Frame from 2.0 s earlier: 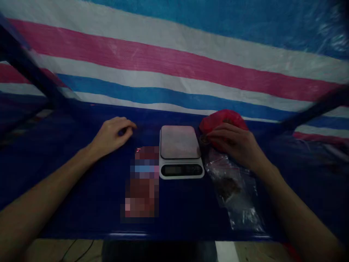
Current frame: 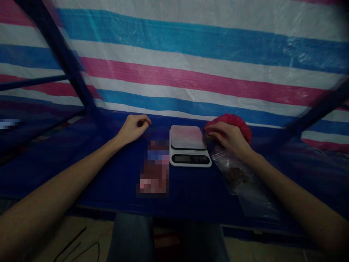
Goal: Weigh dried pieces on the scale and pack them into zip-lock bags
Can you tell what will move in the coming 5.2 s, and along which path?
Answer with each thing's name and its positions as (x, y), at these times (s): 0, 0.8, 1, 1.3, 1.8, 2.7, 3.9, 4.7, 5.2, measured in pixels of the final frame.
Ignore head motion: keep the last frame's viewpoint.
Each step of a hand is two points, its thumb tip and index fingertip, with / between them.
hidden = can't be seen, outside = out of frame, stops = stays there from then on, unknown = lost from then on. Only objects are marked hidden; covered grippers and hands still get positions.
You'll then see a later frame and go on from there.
left hand: (147, 123)/(151, 126) (149, 124)/(154, 127) (148, 123)/(152, 126) (148, 123)/(151, 126) (147, 122)/(151, 125) (149, 124)/(152, 127) (156, 132)/(159, 136) stops
right hand: (211, 132)/(206, 131) (209, 133)/(207, 132) (209, 133)/(207, 133) (211, 129)/(209, 128) (208, 132)/(207, 133) (215, 127)/(210, 127) (206, 138)/(202, 129) (210, 136)/(206, 129) (211, 135)/(206, 132)

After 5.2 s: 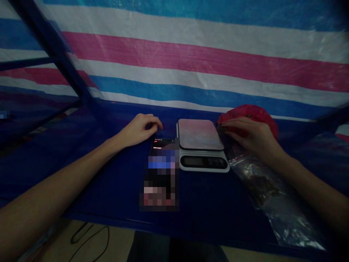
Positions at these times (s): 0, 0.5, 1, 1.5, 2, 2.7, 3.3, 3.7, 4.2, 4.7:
small clear plastic cup: (221, 131) (221, 131) (221, 131) (221, 131) (221, 131) (227, 125) (204, 134) stops
zip-lock bag of dried pieces: (262, 186) (262, 186) (262, 186) (262, 186) (262, 186) (262, 186) (262, 186) (291, 222) (271, 197) (264, 146)
right hand: (227, 131)/(221, 127) (240, 123)/(229, 113) (248, 123)/(237, 120) (243, 162)/(226, 168) (244, 160)/(229, 167) (228, 126)/(232, 101) (242, 154)/(238, 152) (262, 173)/(257, 165) (268, 198)/(255, 182) (291, 164)/(276, 155)

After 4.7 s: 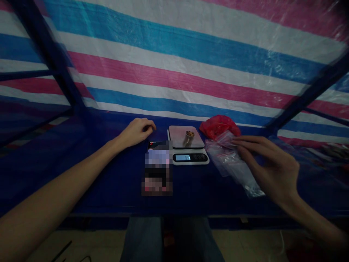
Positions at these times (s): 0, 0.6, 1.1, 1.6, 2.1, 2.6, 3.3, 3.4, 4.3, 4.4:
zip-lock bag of dried pieces: (228, 141) (131, 129) (140, 136) stops
small brown dried piece: hidden hidden hidden hidden hidden hidden (230, 109) (215, 116) (187, 129) (188, 129)
left hand: (151, 129)/(155, 131) (118, 100)/(125, 100) (139, 108)/(143, 101) (144, 112)/(146, 101) (145, 114)/(144, 105) (145, 116)/(146, 107) (144, 118)/(147, 106) (145, 119)/(148, 106) (144, 123)/(151, 126) (145, 123)/(151, 127)
right hand: (239, 148)/(231, 143) (127, 117)/(134, 123) (240, 144)/(232, 144) (233, 159)/(227, 151) (225, 131)/(219, 131) (223, 131)/(215, 129) (231, 109)/(230, 108) (217, 114)/(217, 113) (190, 134)/(186, 133) (190, 132)/(187, 132)

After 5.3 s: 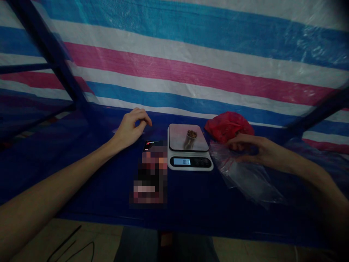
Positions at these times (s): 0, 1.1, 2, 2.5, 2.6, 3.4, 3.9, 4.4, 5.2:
small clear plastic cup: (191, 137) (191, 137) (191, 137) (191, 137) (191, 137) (191, 137) (191, 137) (191, 136) (171, 113)
clear zip-lock bag: (248, 175) (266, 161) (170, 95) (178, 98) (179, 100) hidden hidden (154, 130) (158, 130)
left hand: (144, 121)/(151, 127) (153, 113)/(159, 110) (186, 91)/(172, 90) (184, 104)/(192, 101) (181, 103)/(191, 99) (181, 107)/(187, 104) (184, 108)/(186, 105) (157, 125)/(160, 126) (160, 124)/(163, 120)
right hand: (234, 159)/(229, 150) (248, 140)/(253, 149) (181, 79)/(183, 81) (183, 90)/(173, 92) (183, 95)/(170, 94) (184, 119)/(169, 108) (184, 115)/(170, 109) (190, 137)/(191, 122) (164, 119)/(164, 106)

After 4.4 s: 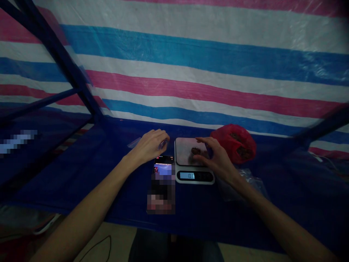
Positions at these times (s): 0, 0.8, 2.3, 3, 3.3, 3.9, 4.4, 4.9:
small clear plastic cup: (195, 154) (177, 138) hidden (222, 192) stops
clear zip-lock bag: (163, 148) (167, 147) (164, 145) (171, 145) (186, 148) (190, 154) (192, 157) (192, 165)
left hand: (165, 143)/(168, 144) (168, 142)/(171, 138) (170, 137)/(167, 132) (178, 132)/(169, 132) (197, 136)/(185, 134) (191, 143)/(187, 149) (193, 148)/(186, 155) (198, 154)/(193, 158)
right hand: (194, 155)/(195, 141) (172, 146)/(171, 131) (197, 126)/(182, 116) (217, 203)/(221, 204) (201, 150)/(203, 153) (199, 147)/(200, 152) (199, 150)/(201, 155) (195, 154)/(195, 163)

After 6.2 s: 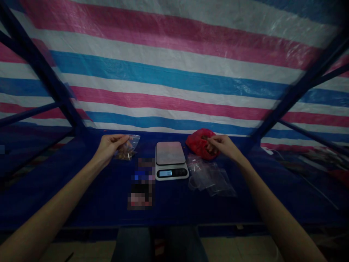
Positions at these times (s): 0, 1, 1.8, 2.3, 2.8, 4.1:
small clear plastic cup: (194, 183) (194, 183) (194, 183) (194, 183) (194, 183) (195, 176)
pinch of brown dried pieces: hidden hidden (203, 139) (203, 138) (211, 135) (188, 174)
left hand: (131, 137)/(130, 140) (129, 140)/(134, 143) (130, 140)/(134, 145) stops
right hand: (206, 138)/(208, 146) (204, 149)/(195, 142) (206, 140)/(202, 138) (205, 142)/(200, 140) (210, 137)/(211, 135) (190, 179)/(188, 178)

